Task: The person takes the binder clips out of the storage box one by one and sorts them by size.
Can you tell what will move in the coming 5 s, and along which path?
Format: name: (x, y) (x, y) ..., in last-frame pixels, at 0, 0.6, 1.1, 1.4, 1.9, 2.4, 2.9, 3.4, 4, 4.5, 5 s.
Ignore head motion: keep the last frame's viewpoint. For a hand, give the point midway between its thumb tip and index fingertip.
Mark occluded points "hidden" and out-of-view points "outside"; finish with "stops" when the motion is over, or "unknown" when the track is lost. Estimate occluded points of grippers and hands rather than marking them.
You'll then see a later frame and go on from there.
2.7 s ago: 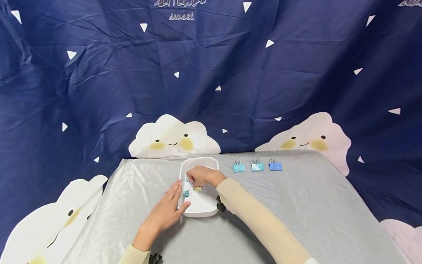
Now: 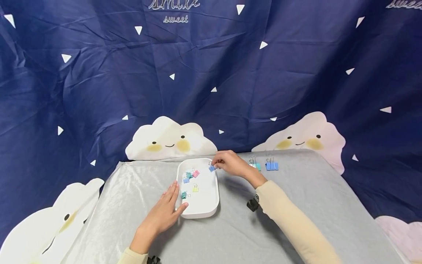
medium blue binder clip: (212, 168) (232, 169) (239, 173) (239, 176) (238, 180) stops
right hand: (218, 166) (238, 168) (245, 171) (246, 174) (245, 179) (245, 178) (245, 178) (245, 178) (243, 171) (224, 162) (203, 159)

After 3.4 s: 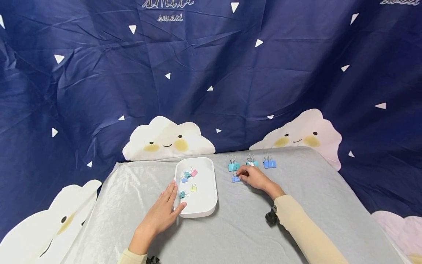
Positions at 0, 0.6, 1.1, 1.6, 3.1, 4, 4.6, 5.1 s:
medium light teal binder clip: (187, 175) (187, 175) (187, 175) (187, 175) (188, 175) (188, 174) (189, 170) (195, 169)
right hand: (243, 176) (241, 170) (222, 161) (200, 158) (194, 172) (194, 171) (195, 168) (201, 168)

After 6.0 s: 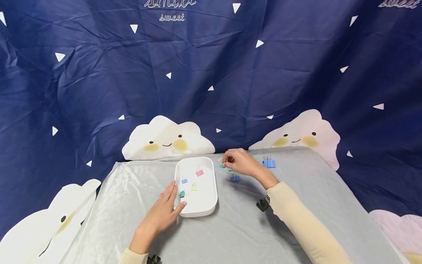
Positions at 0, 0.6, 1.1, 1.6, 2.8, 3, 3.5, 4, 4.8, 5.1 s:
medium light teal binder clip: (222, 166) (240, 168) (250, 173) (255, 177) stops
right hand: (228, 164) (247, 167) (257, 172) (260, 176) (261, 176) (262, 176) (263, 170) (243, 164) (210, 157) (202, 158)

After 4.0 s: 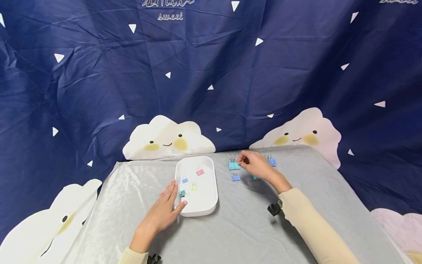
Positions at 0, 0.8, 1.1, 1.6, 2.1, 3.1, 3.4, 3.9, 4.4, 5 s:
right hand: (243, 163) (210, 156) (202, 158) (198, 163) (200, 170) (202, 175) (201, 175) (201, 173) (203, 171) (210, 168)

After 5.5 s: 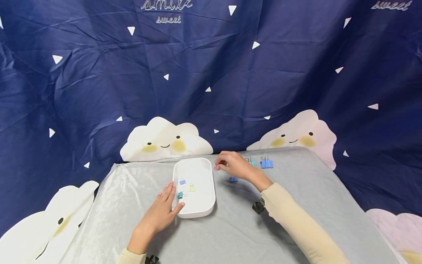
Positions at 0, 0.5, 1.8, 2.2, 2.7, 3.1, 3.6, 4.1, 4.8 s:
pink binder clip: (218, 167) (234, 165) (264, 172) (269, 174) (270, 175) (271, 176) (271, 176) (271, 176) hidden
right hand: (221, 166) (239, 164) (270, 170) (275, 171) (277, 173) (277, 174) (278, 175) (279, 172) (257, 163)

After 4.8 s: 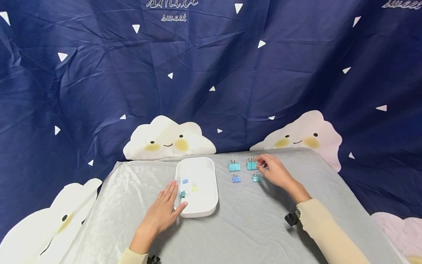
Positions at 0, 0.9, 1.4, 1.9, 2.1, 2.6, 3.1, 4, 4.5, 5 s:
small dark teal binder clip: (183, 194) (183, 194) (183, 194) (183, 194) (183, 194) (184, 197) (185, 194) (188, 189) (193, 185) (201, 180)
right hand: (260, 163) (209, 169) (195, 181) (188, 188) (189, 194) (195, 201) (196, 198) (195, 193) (197, 189) (207, 179)

